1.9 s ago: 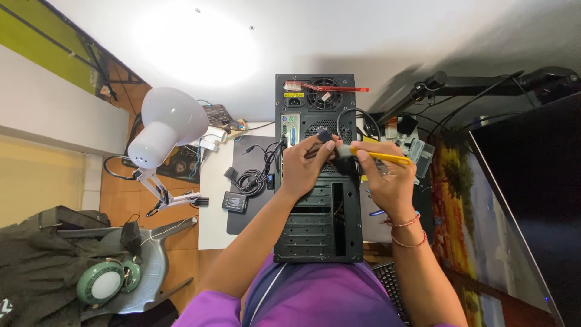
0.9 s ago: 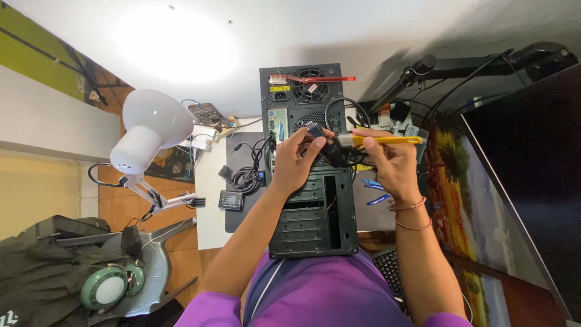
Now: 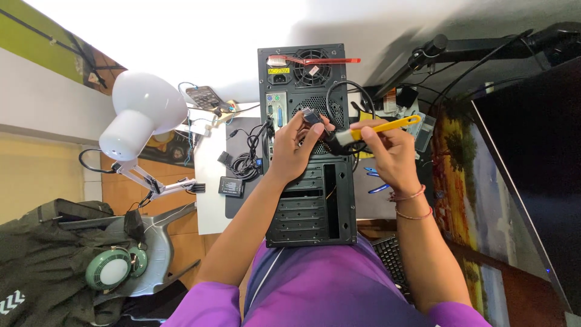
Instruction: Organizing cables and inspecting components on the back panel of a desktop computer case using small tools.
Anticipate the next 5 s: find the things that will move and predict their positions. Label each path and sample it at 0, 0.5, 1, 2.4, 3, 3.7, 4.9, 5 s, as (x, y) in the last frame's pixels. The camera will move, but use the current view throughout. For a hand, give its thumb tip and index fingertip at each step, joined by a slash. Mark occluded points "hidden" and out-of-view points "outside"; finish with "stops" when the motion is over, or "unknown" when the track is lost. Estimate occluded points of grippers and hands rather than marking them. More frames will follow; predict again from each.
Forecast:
yellow-handled paintbrush: (372, 129) (375, 124) (378, 122) (354, 93) (361, 97) (400, 126) (393, 143) (405, 138)
black HDMI cable: (332, 134) (334, 134) (333, 132) (332, 140) (332, 139) (322, 136) (342, 143) (351, 143)
left hand: (320, 126)/(324, 123) (324, 126)/(327, 120) (319, 124)/(324, 117) (328, 134)/(329, 126) (327, 133)/(328, 125) (294, 116)/(302, 109) (333, 139)/(312, 104) (336, 139)/(315, 103)
right hand: (365, 130)/(355, 127) (372, 122)/(357, 122) (366, 120)/(358, 113) (350, 92)/(336, 94) (365, 94)/(349, 94) (389, 135)/(380, 127) (383, 138)/(373, 138) (396, 130)/(383, 131)

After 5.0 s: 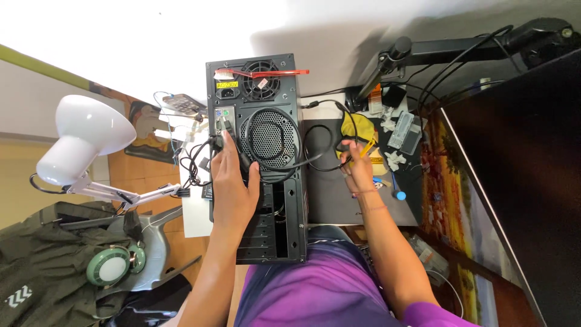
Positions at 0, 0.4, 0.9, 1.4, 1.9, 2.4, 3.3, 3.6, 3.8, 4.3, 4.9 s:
yellow-handled paintbrush: (365, 151) (369, 156) (371, 182) (371, 233) (230, 228) (190, 209) (284, 121) (290, 123) (274, 127) (253, 141) (237, 134)
black HDMI cable: (292, 162) (289, 151) (274, 162) (229, 165) (185, 142) (175, 147) (191, 135) (152, 134) (126, 141) (138, 156) (189, 191)
left hand: (255, 165)/(224, 132) (261, 173)/(253, 142) (270, 188)/(259, 164) (225, 194)/(213, 187) (126, 173)/(142, 165) (145, 158)/(159, 143) (150, 149)/(178, 136) (120, 156)/(143, 139) (103, 158)/(113, 132) (223, 154)/(216, 145) (217, 155)/(215, 149)
right hand: (354, 142)/(343, 143) (354, 145)/(341, 147) (355, 157)/(340, 159) (343, 190)/(325, 185) (195, 207)/(194, 195) (161, 197)/(161, 184) (275, 127)/(278, 108) (265, 123)/(271, 114) (247, 126)/(251, 116) (232, 154)/(230, 139) (240, 129)/(231, 121)

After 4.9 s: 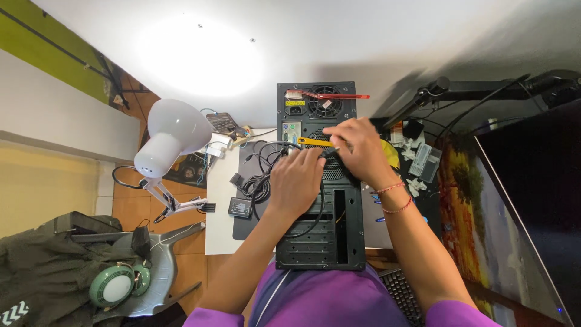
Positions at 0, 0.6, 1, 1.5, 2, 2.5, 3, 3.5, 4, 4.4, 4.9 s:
red toothbrush: (328, 96) (331, 100) (354, 150) (352, 161) (355, 164) (356, 162) (356, 159) (362, 156) (355, 163) (362, 157) (368, 162)
black HDMI cable: (290, 191) (310, 200) (320, 199) stops
right hand: (334, 139)/(327, 132) (342, 107)/(343, 103) (363, 154)/(354, 143) (358, 164)/(357, 154) (359, 166)/(359, 156) (360, 162)/(362, 155) (360, 158)/(361, 154) (365, 156)/(370, 153) (360, 163)/(364, 159) (366, 158)/(370, 154) (368, 162)/(372, 158)

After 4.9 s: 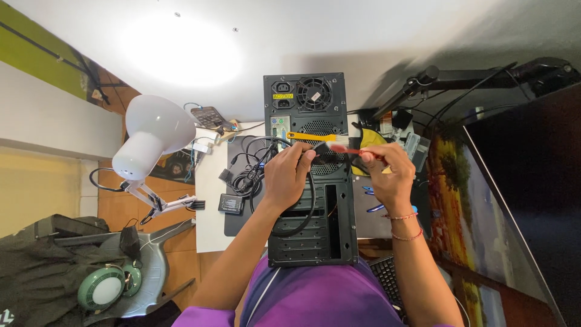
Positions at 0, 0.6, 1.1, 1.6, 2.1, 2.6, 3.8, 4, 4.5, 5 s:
red toothbrush: (361, 153) (357, 149) (359, 151) (342, 158) (340, 158) (344, 156) (346, 149) (344, 148) (338, 150) (337, 151)
left hand: (312, 151)/(311, 153) (313, 151)/(309, 152) (313, 152)/(308, 153) (315, 155)/(310, 148) (313, 158)/(306, 133) (314, 158)/(304, 135) (311, 149)/(306, 142) (310, 149)/(304, 142) (305, 147)/(309, 140) (299, 144)/(307, 143)
right hand: (361, 153)/(365, 149) (361, 150)/(364, 145) (361, 151)/(366, 146) (348, 161)/(350, 152) (344, 161)/(346, 153) (348, 158)/(352, 150) (348, 152)/(350, 146) (347, 150)/(350, 145) (341, 150)/(345, 145) (340, 151)/(343, 146)

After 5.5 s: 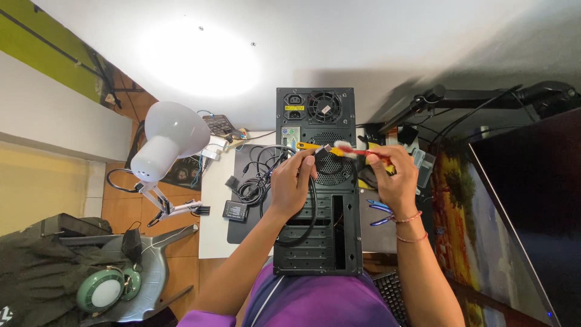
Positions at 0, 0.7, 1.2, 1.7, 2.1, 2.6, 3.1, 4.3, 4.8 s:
red toothbrush: (365, 153) (348, 175) (353, 161) (356, 161) (358, 165) (358, 163) (358, 165) (345, 126) (348, 130)
left hand: (311, 157)/(318, 151) (319, 161)/(309, 160) (317, 162)/(308, 161) (317, 162)/(310, 159) (323, 166)/(316, 160) (323, 166)/(315, 160) (321, 165)/(314, 159) (325, 168)/(318, 156) (324, 168)/(333, 180)
right hand: (369, 155)/(373, 152) (360, 180)/(353, 170) (366, 170)/(360, 161) (369, 170)/(363, 160) (369, 172)/(366, 160) (368, 172)/(366, 160) (368, 173)/(367, 160) (331, 153)/(328, 154) (336, 155)/(330, 149)

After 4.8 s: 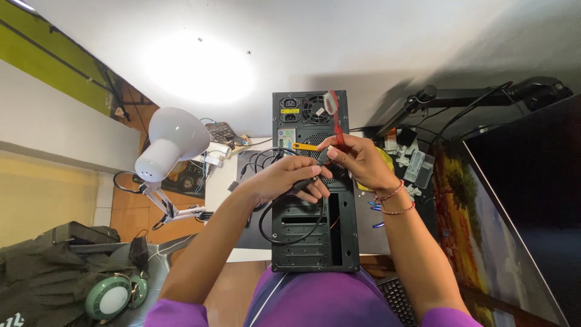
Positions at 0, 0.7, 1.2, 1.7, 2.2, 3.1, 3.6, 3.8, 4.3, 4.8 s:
red toothbrush: (338, 129) (345, 151) (342, 153) (340, 162) (338, 157) (346, 152) (348, 153) (349, 154) (347, 155) (349, 150)
black HDMI cable: (300, 191) (322, 197) stops
left hand: (316, 166)/(327, 178) (313, 162)/(316, 154) (316, 164)/(317, 151) (315, 164)/(316, 153) (317, 165)/(320, 156) (318, 165)/(315, 155) stops
right hand: (328, 153)/(322, 148) (359, 157)/(353, 146) (356, 158)/(349, 148) (354, 166)/(349, 155) (352, 162)/(346, 153) (362, 158)/(353, 148) (359, 158)/(353, 148) (360, 160)/(354, 149) (358, 160)/(351, 152) (360, 157)/(355, 146)

